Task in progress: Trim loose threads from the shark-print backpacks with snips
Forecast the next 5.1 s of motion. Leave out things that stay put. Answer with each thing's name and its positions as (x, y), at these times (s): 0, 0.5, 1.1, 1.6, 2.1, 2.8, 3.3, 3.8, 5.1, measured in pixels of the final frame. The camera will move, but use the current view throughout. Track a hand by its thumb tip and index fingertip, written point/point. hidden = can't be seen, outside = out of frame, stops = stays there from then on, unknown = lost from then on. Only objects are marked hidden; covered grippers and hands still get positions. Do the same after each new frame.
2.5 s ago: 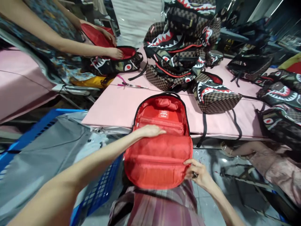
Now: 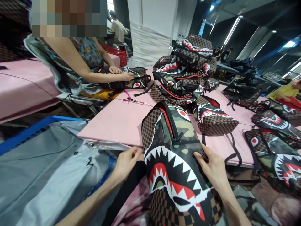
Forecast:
shark-print checkered backpack: (178, 168) (172, 170) (176, 167) (183, 173) (182, 172) (185, 170) (161, 169) (164, 170) (162, 158)
small black thread snips: (205, 155) (201, 168) (206, 183) (187, 198) (173, 210) (178, 205) (216, 190) (181, 169) hidden
left hand: (145, 146)/(147, 148) (180, 155)/(170, 152) (169, 111)/(167, 115) (159, 147)/(162, 147) (161, 153)/(158, 155) (164, 150)/(158, 155) (182, 152)/(174, 156) (168, 161)/(179, 145) (143, 197)/(145, 203)
right hand: (196, 153)/(197, 145) (194, 165)/(195, 151) (197, 178)/(198, 181) (215, 162)/(214, 168) (174, 207)/(167, 206) (174, 204)/(169, 206) (201, 174)/(195, 166) (172, 179)/(174, 173) (167, 204)/(160, 205)

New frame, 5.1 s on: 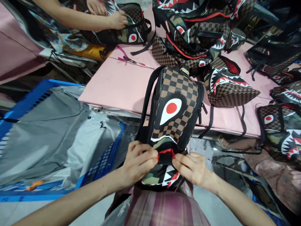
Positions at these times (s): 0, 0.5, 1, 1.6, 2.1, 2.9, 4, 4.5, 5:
shark-print checkered backpack: (170, 126) (128, 135) (175, 137) (175, 142) (180, 141) (182, 132) (221, 137) (217, 95) (226, 98)
small black thread snips: hidden hidden (188, 185) (189, 170) (189, 159) hidden hidden outside outside
right hand: (177, 166)/(171, 166) (171, 122)/(166, 123) (188, 174)/(179, 157) (186, 149)/(179, 140) (184, 156)/(181, 159) (188, 168)/(179, 165) (196, 197)/(188, 187) outside outside

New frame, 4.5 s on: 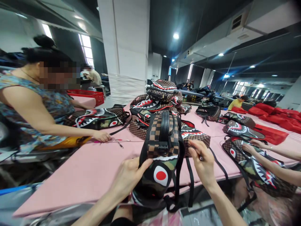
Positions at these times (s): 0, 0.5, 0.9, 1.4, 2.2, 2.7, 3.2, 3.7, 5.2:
shark-print checkered backpack: (160, 157) (160, 159) (161, 161) (158, 166) (162, 162) (160, 163) (163, 168) (167, 176) (152, 193)
small black thread snips: (200, 156) (187, 142) (188, 133) (192, 132) (200, 130) hidden hidden hidden hidden
left hand: (150, 159)/(142, 172) (155, 159)/(150, 170) (154, 160)/(150, 171) (131, 152)/(132, 154) (176, 160)/(175, 147) (183, 159)/(175, 134) (187, 187)/(172, 170) (184, 187)/(176, 177) (153, 127)/(161, 130)
right hand: (190, 151)/(188, 144) (182, 140)/(179, 138) (186, 134)/(185, 136) (195, 129)/(196, 132) (187, 129)/(185, 130) (179, 124)/(179, 131) (168, 125)/(171, 132) (169, 129)/(173, 135) (180, 131)/(179, 135)

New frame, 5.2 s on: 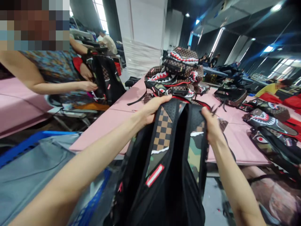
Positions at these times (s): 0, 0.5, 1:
left hand: (171, 101)/(179, 105) (156, 146)/(162, 150) (154, 159)/(150, 142)
right hand: (202, 110)/(198, 114) (174, 152)/(177, 158) (174, 165)/(181, 151)

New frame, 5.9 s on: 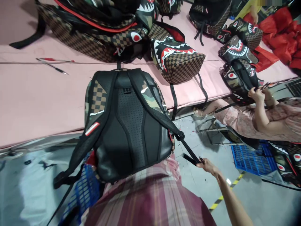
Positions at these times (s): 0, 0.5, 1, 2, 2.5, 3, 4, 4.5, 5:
shark-print checkered backpack: hidden (126, 126) (123, 126) (120, 120) (121, 115) (117, 108) (131, 126) (132, 125) (128, 121)
small black thread snips: hidden (192, 136) (175, 100) hidden hidden hidden (179, 100) (177, 112) (174, 109)

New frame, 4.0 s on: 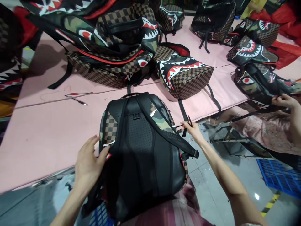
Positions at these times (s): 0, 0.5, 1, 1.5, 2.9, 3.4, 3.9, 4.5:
shark-print checkered backpack: (141, 156) (142, 155) (139, 148) (139, 147) (147, 146) (148, 150) (137, 152) (136, 155)
small black thread snips: (190, 121) (189, 135) (185, 129) hidden (201, 145) (203, 145) (192, 156) (198, 160)
left hand: (109, 145)/(103, 134) (103, 170)/(99, 157) (93, 159)/(86, 151) (113, 210)/(122, 195) (134, 180)/(135, 168) (154, 199)/(150, 194) (104, 216)/(108, 218) (185, 161)/(188, 151)
right hand: (184, 122)/(180, 125) (182, 139)/(180, 137) (183, 128)/(183, 128) (178, 198)/(177, 202) (194, 146)/(196, 150) (195, 144)/(199, 152) (186, 156)/(190, 162) (190, 161)/(190, 163)

